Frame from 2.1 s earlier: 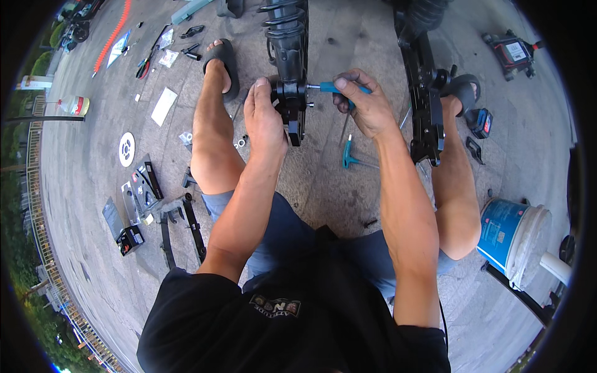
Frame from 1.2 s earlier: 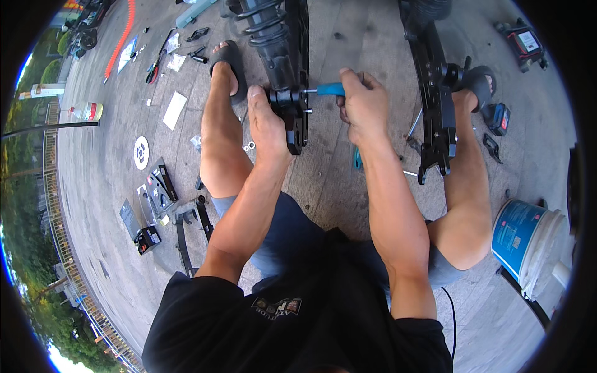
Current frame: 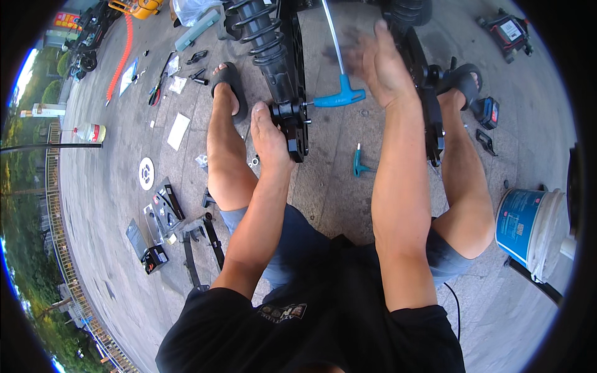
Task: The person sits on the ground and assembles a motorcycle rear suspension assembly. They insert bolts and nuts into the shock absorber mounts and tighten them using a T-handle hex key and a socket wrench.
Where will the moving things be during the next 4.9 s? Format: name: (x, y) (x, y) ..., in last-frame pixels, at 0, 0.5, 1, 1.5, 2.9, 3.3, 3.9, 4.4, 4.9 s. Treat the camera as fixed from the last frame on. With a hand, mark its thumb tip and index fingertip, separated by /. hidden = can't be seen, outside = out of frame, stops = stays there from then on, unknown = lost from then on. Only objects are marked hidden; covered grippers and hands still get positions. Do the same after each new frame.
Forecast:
blue T-handle hex key: (344, 95) (358, 167) (364, 219) stops
black brake caliper with hose: hidden hidden hidden (273, 99) (285, 103) (286, 104) (297, 82) (296, 85) (293, 95)
left hand: (259, 104)/(275, 99) (261, 102)/(277, 100) (261, 105)/(277, 102) (259, 111)/(276, 106) (277, 80)/(278, 86) (286, 84)/(284, 88) (304, 81)/(300, 82) stops
right hand: (384, 24)/(337, 37) (357, 122)/(345, 131) (310, 99)/(309, 106) (314, 101)/(313, 102) (319, 93)/(318, 105) (323, 97)/(320, 102) (335, 88)/(327, 92) (334, 93)/(327, 93) (330, 91)/(324, 103)

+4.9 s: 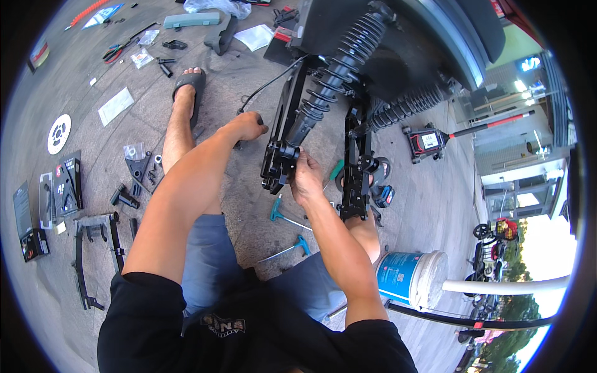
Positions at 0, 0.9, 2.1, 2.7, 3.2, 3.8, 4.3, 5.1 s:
black brake caliper with hose: (250, 132) (239, 138) hidden hidden hidden hidden hidden (240, 123)
left hand: (265, 129)/(258, 126) (256, 129)/(250, 127) (250, 136)/(250, 130) (256, 122)/(255, 115) (270, 132)/(267, 124) (269, 117)/(264, 109) (263, 119)/(259, 114) (254, 116)/(253, 115)
right hand: (299, 147)/(289, 154) (289, 146)/(284, 147) (283, 152)/(282, 150) (281, 144)/(277, 143) (273, 144)/(270, 139) (281, 142)/(276, 146) (277, 149)/(273, 148) (285, 143)/(278, 152)

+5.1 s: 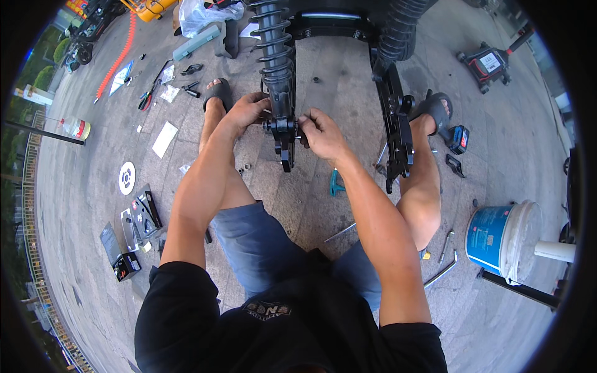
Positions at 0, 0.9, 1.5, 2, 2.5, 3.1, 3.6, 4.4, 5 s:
blue T-handle hex key: (341, 232) (341, 232) (368, 213) (367, 217) (346, 236) (341, 131) (343, 118) (336, 129) (340, 118)
left hand: (271, 100)/(273, 99) (270, 101)/(273, 100) (267, 115)/(269, 107) (261, 137)/(264, 126) (261, 141)/(263, 129) (251, 102)/(265, 103) (257, 114)/(270, 100) (263, 112)/(269, 96) (232, 160)/(237, 160)
right hand: (301, 115)/(302, 126) (300, 112)/(297, 128) (364, 216)/(376, 207) (366, 223)/(378, 203) (353, 216)/(363, 209) (333, 127)/(332, 118) (332, 123)/(326, 116) (338, 142)/(340, 117) (337, 119)/(338, 108)

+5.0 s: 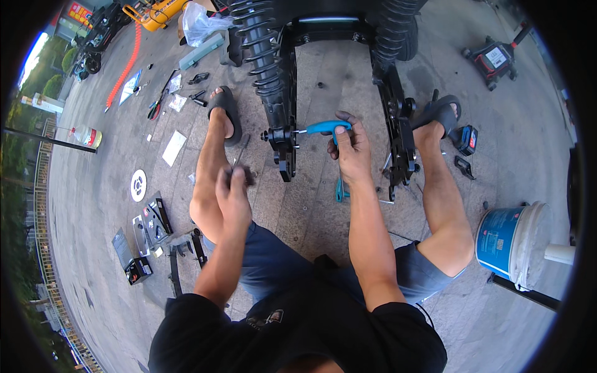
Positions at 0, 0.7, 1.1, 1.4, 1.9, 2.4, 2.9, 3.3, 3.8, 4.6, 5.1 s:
blue T-handle hex key: (333, 128) (331, 130) (329, 129) (334, 132) (339, 130) (340, 138) (329, 124) (326, 136) (326, 131) (337, 134) (335, 128)
left hand: (235, 169)/(241, 169) (316, 159)/(316, 148) (318, 134)/(323, 125) (323, 133)/(328, 125) (329, 139)/(330, 126) (329, 135)/(323, 121) (308, 130)/(319, 121) (309, 131)/(311, 131) (316, 127)/(326, 121) (331, 141)/(330, 130) (325, 126)/(331, 114)
right hand: (337, 126)/(338, 115) (334, 131)/(337, 118) (334, 131)/(338, 117) (345, 148)/(344, 125) (341, 126)/(343, 109) (340, 169)/(338, 173) (351, 111)/(342, 111) (334, 169)/(328, 166) (335, 131)/(333, 110) (342, 202)/(347, 177) (339, 158)/(342, 134)

